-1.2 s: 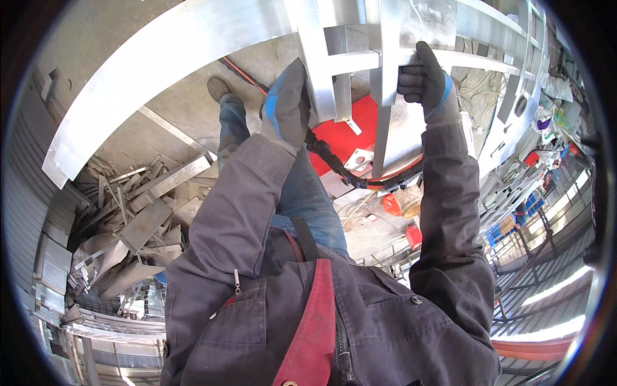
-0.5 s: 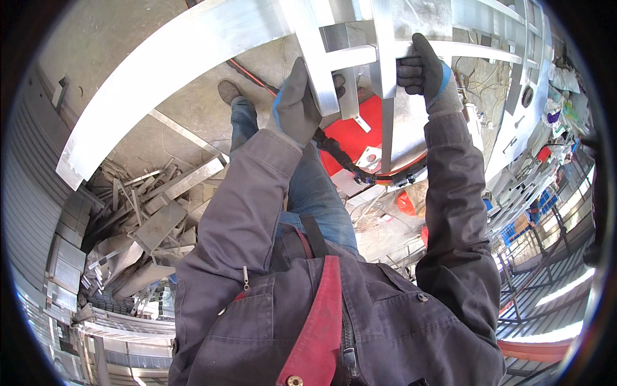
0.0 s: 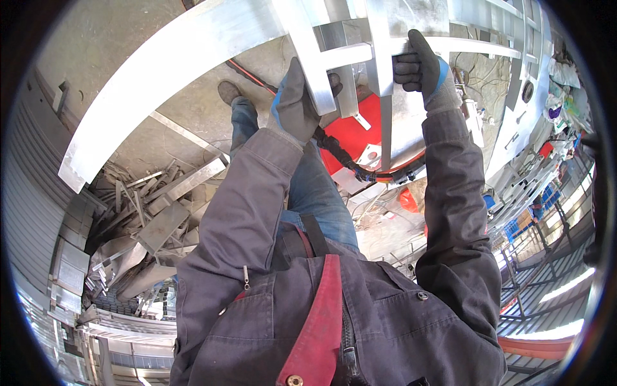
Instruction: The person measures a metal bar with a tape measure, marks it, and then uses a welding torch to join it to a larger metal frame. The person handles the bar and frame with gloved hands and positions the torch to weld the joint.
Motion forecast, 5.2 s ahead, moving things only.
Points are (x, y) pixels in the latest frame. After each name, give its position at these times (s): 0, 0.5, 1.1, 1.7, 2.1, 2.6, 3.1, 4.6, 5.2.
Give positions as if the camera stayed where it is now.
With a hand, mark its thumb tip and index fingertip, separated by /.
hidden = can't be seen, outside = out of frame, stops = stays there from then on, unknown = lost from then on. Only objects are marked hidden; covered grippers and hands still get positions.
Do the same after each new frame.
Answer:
silver welding torch with hose: hidden (473, 122) (473, 122) (473, 122) (471, 121) (504, 153) (522, 166) (437, 129) (434, 125)
left hand: (295, 61)/(316, 59) (296, 60)/(315, 59) (291, 64)/(295, 61) (295, 63)/(286, 59) (283, 61)/(282, 62) (278, 64)/(278, 62) (279, 63)/(281, 61) (297, 104)/(292, 92) (306, 103)/(300, 94)
right hand: (413, 33)/(415, 63) (426, 63)/(414, 73) (450, 134)/(444, 128) (462, 137)/(455, 136) (447, 124)/(435, 126) (478, 172)/(464, 146) (496, 196)/(463, 148) (405, 183)/(396, 147) (410, 168)/(392, 150)

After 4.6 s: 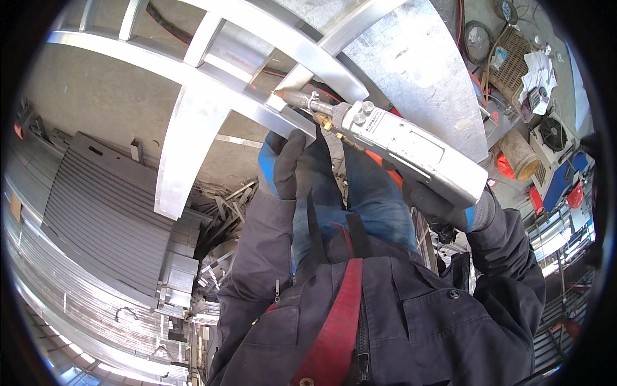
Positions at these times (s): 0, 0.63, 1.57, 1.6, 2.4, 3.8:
silver welding torch with hose: (405, 145) (400, 141) (426, 135) (426, 133) (427, 142) (433, 129)
left hand: (295, 135)/(296, 119) (300, 133)/(301, 119) (272, 113)/(315, 94) (273, 111)/(316, 90) (273, 108)/(313, 89) (284, 98)/(322, 80)
right hand: (411, 201)/(393, 159) (412, 185)/(394, 161) (452, 173)/(426, 150) (454, 174)/(429, 149) (454, 185)/(427, 158) (463, 190)/(437, 159)

